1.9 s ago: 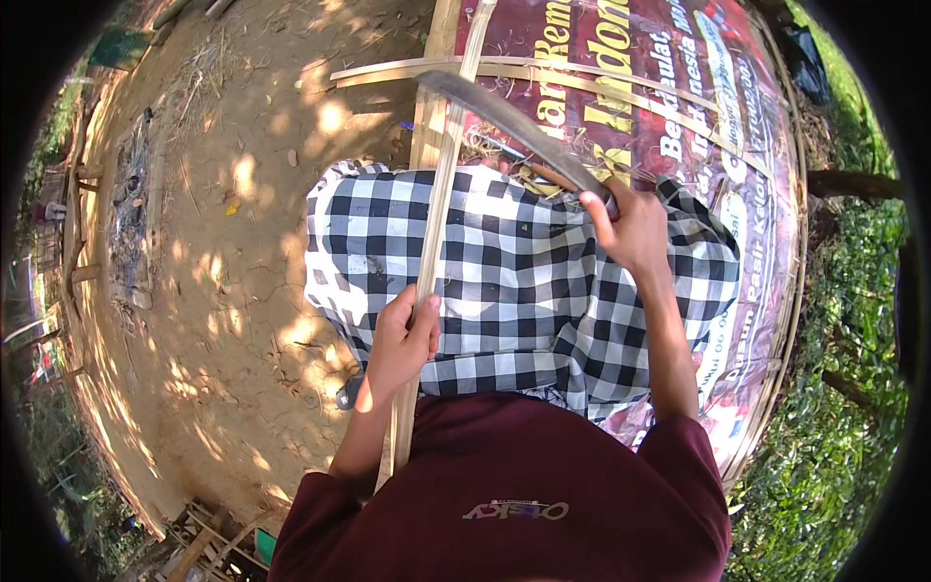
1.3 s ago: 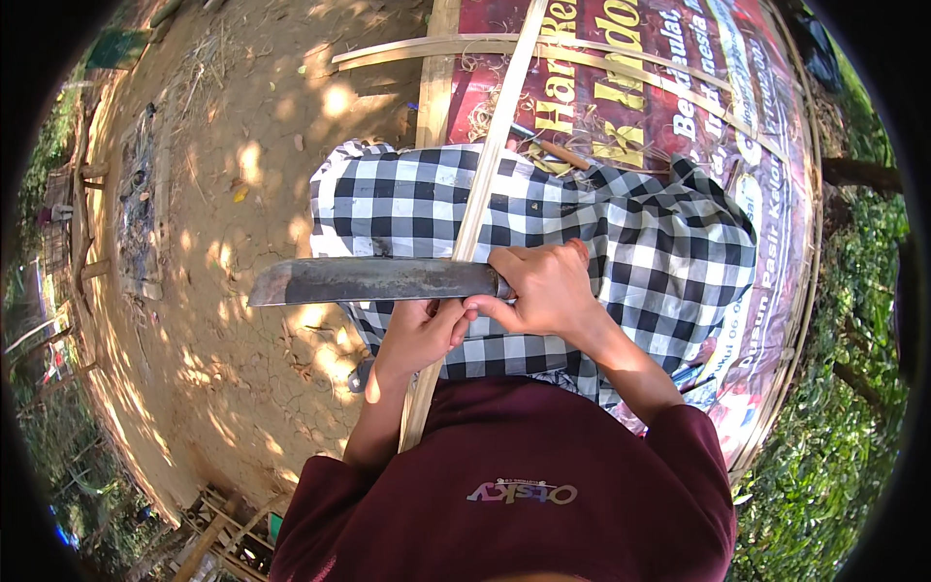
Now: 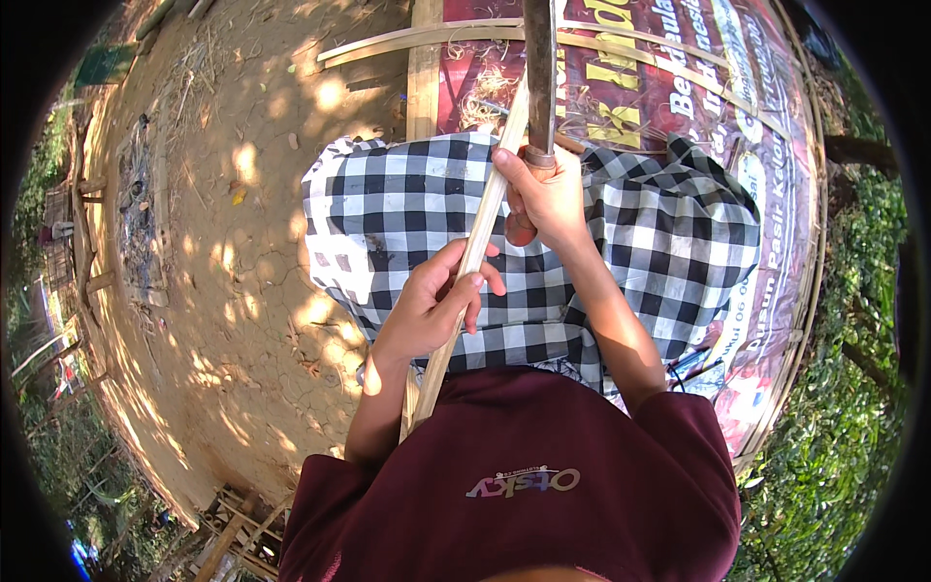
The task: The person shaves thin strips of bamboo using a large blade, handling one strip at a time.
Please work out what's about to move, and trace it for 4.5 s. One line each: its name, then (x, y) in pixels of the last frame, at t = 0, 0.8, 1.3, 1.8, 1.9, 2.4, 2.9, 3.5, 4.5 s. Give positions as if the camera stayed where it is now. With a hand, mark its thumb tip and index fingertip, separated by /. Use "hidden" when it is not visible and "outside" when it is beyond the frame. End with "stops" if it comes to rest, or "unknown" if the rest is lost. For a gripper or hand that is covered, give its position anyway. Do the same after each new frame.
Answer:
large machete with wooden handle: (540, 95) (416, 242) (434, 217) (524, 65) (450, 134) (407, 255) (486, 106) (405, 196) (571, 44)
long bamboo strip: (487, 215) (478, 208) (476, 184) (400, 204) (428, 197) (481, 195) (415, 204) (438, 164) (438, 171)
left hand: (479, 274)/(494, 250) (457, 268)/(465, 296) (453, 255)/(460, 288) (393, 266)/(407, 293) (417, 257)/(426, 288) (459, 270)/(466, 284) (406, 278)/(415, 305) (424, 256)/(434, 285) (420, 266)/(426, 295)
right hand: (493, 154)/(505, 166) (483, 278)/(520, 255) (487, 239)/(542, 211) (576, 144)/(598, 155) (520, 190)/(555, 187) (461, 275)/(506, 240) (533, 152)/(568, 160) (474, 231)/(517, 209) (602, 110)/(603, 133)

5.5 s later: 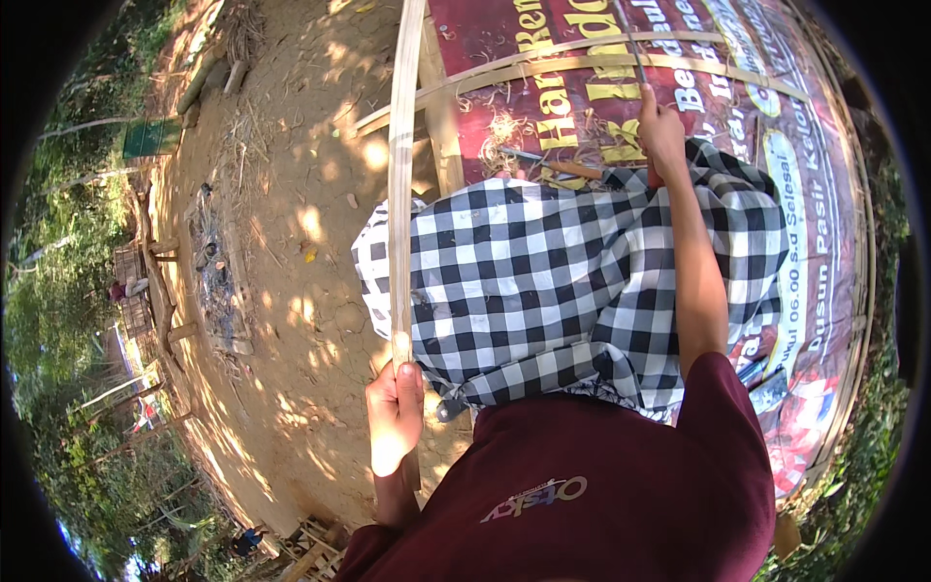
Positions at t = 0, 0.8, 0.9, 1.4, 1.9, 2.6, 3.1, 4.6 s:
large machete with wooden handle: (636, 58) (536, 116) (523, 121) (437, 272) (453, 262) (474, 223) (468, 192) (471, 186)
long bamboo strip: (400, 218) (518, 227) (513, 229) (474, 220) (479, 216) (486, 200) (482, 226) (483, 219)
left hand: (411, 355)/(423, 381) (493, 300)/(503, 305) (496, 279)/(510, 283) (471, 276)/(483, 296) (476, 266)/(483, 283) (475, 276)/(487, 299) (478, 289)/(484, 311) (480, 309)/(485, 331)
right hand: (637, 86)/(635, 122) (514, 210)/(523, 212) (509, 218)/(519, 223) (492, 288)/(526, 258) (501, 270)/(540, 236) (516, 244)/(551, 218) (508, 226)/(550, 208) (521, 225)/(558, 207)

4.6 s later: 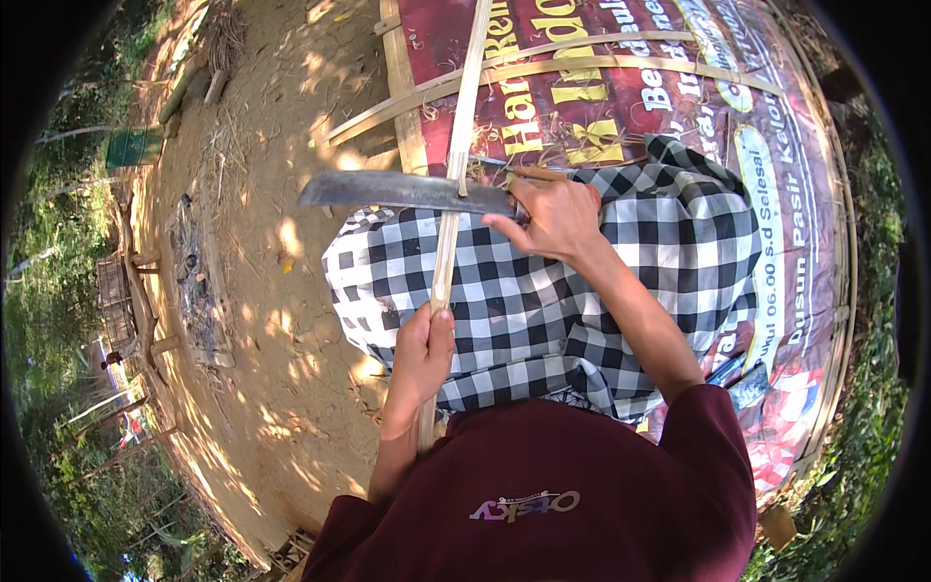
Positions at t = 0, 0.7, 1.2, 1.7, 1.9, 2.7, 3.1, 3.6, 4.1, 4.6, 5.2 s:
large machete with wooden handle: (436, 194) (474, 134) (450, 147) (465, 169) (484, 70) (479, 145) (629, 19) (622, 2) (638, 21) (649, 67) (609, 117)
long bamboo strip: (448, 226) (472, 229) (479, 211) (479, 207) (481, 189) (471, 192) (447, 163) (519, 187) (515, 169) (451, 178) (378, 253)
left hand: (445, 314)/(451, 336) (451, 343)/(453, 364) (450, 358)/(452, 376) (440, 366)/(442, 383) (440, 382)/(442, 396) (430, 391)/(432, 404) (413, 390)/(417, 407) (442, 369)/(442, 386) (417, 343)/(404, 349) (346, 289)/(314, 285) (410, 239)/(409, 210)
right hand: (484, 230)/(522, 212) (505, 179)/(540, 167) (500, 184)/(535, 169) (515, 157)/(542, 135) (533, 111)/(553, 104) (541, 130)/(559, 108) (630, 49)/(623, 77) (580, 62)/(572, 85) (575, 69)/(581, 92) (600, 65)/(602, 88) (563, 113)/(559, 134)

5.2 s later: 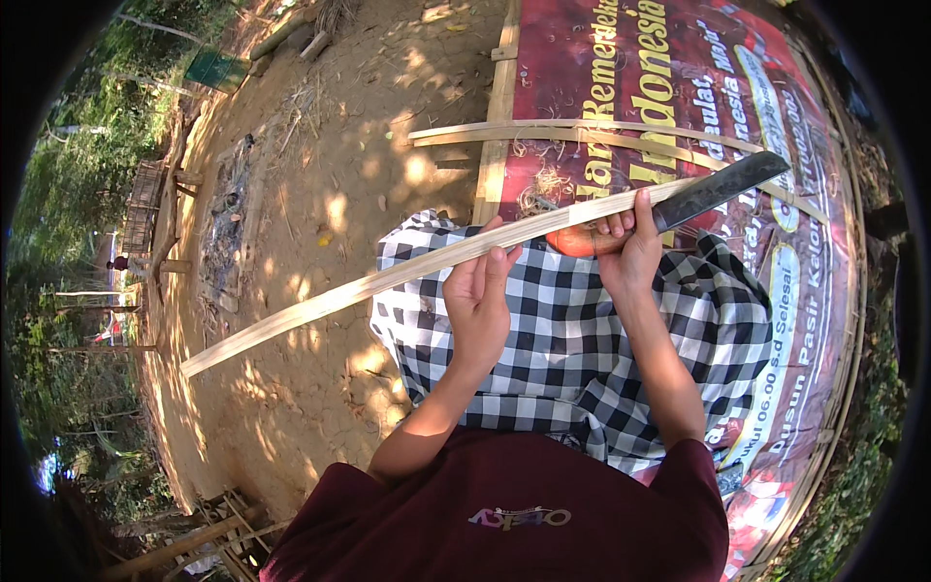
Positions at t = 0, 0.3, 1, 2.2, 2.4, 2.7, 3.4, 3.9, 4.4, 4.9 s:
large machete with wooden handle: (681, 207) (658, 178) (693, 159) (467, 259) (469, 269) (495, 217) (506, 212) (481, 250) (541, 162) (519, 183)
long bamboo strip: (454, 253) (398, 166) (211, 182) (534, 226) (531, 227) (518, 252) (507, 243) (510, 219) (502, 228) (507, 230)
left hand: (493, 251)/(496, 226) (284, 201)/(301, 176) (191, 136)/(226, 136) (519, 290)/(533, 288) (518, 290)/(524, 303) (515, 287)/(525, 266) (502, 281)/(513, 265) (496, 284)/(505, 262) (489, 291)/(500, 270) (491, 294)/(499, 274)
right hand: (646, 191)/(637, 208) (601, 204)/(598, 222) (638, 197)/(627, 212) (529, 287)/(559, 258) (524, 295)/(559, 264) (541, 259)/(575, 243) (543, 253)/(578, 239) (536, 265)/(568, 242) (561, 218)/(585, 220) (551, 235)/(574, 229)

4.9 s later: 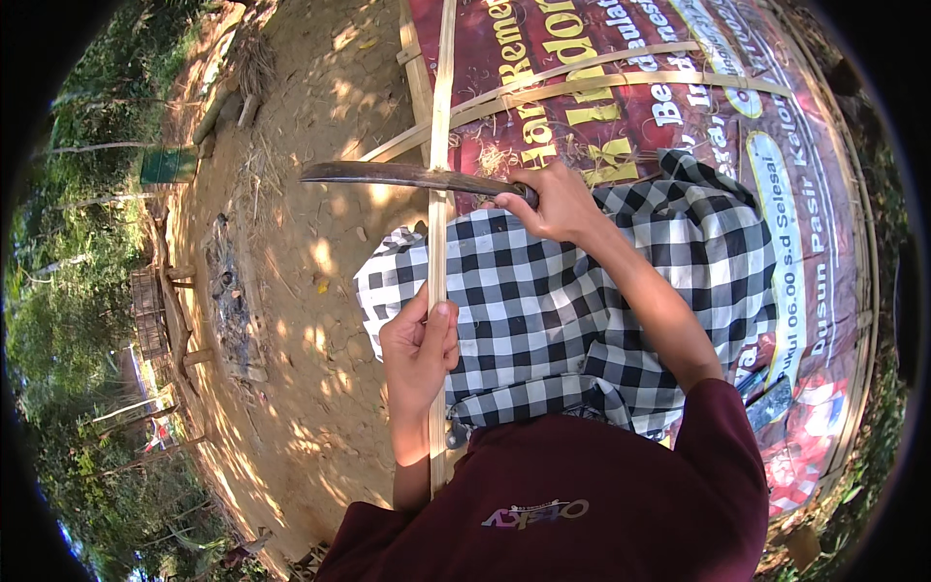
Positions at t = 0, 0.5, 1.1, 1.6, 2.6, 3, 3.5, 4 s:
large machete with wooden handle: (439, 180) (428, 215) (455, 162) (434, 206) (465, 141) (449, 194) (457, 182) (438, 159)
long bamboo strip: (438, 233) (432, 243) (455, 234) (464, 236) (478, 235) (480, 234) (473, 230) (453, 245)
left hand: (443, 300)/(448, 278) (443, 298)/(444, 269) (453, 314)/(448, 279) (466, 319)/(461, 280) (471, 347)/(465, 304) (471, 344)/(468, 303) (466, 333)/(463, 293) (455, 298)/(462, 269)
right hand: (488, 218)/(515, 201) (482, 231)/(513, 210) (495, 198)/(528, 181) (496, 221)/(527, 193) (514, 173)/(543, 162) (511, 202)/(539, 173) (511, 199)/(544, 175) (479, 224)/(498, 204)

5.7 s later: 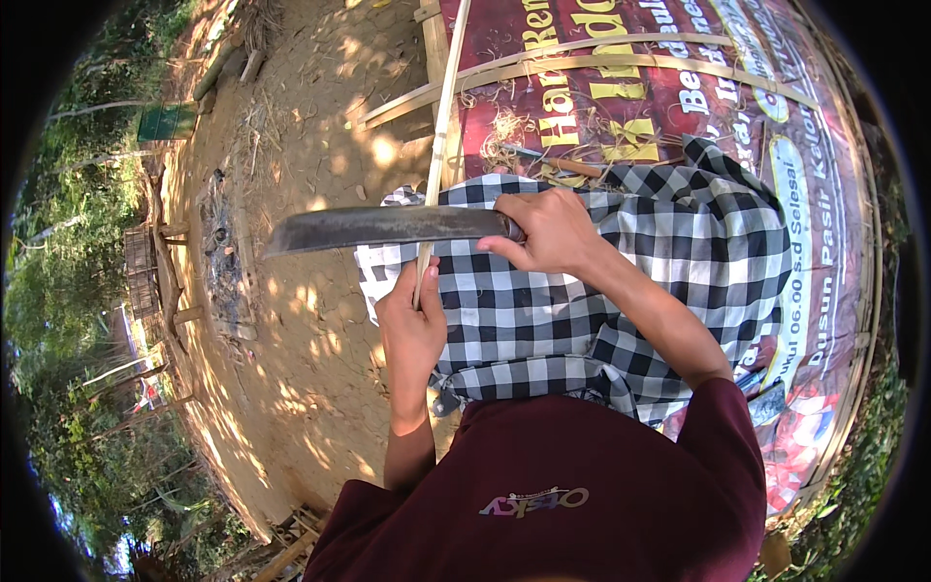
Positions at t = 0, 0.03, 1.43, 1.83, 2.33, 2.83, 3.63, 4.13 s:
large machete with wooden handle: (422, 223) (421, 236) (455, 185) (443, 266) (440, 250) (438, 276) (436, 206) (437, 250)
long bamboo strip: (433, 189) (435, 189) (443, 215) (454, 212) (457, 208) (457, 213) (457, 223) (456, 215)
left hand: (432, 270)/(434, 265) (428, 269)/(430, 259) (424, 310)/(427, 268) (432, 292)/(459, 292) (444, 288)/(464, 275) (439, 296)/(461, 301) (443, 296)/(463, 290) (443, 308)/(459, 306)
right hand: (483, 242)/(513, 219) (480, 252)/(512, 224) (501, 206)/(525, 177) (485, 276)/(519, 241) (486, 263)/(524, 236) (481, 283)/(515, 246) (488, 231)/(518, 218) (485, 261)/(518, 233)

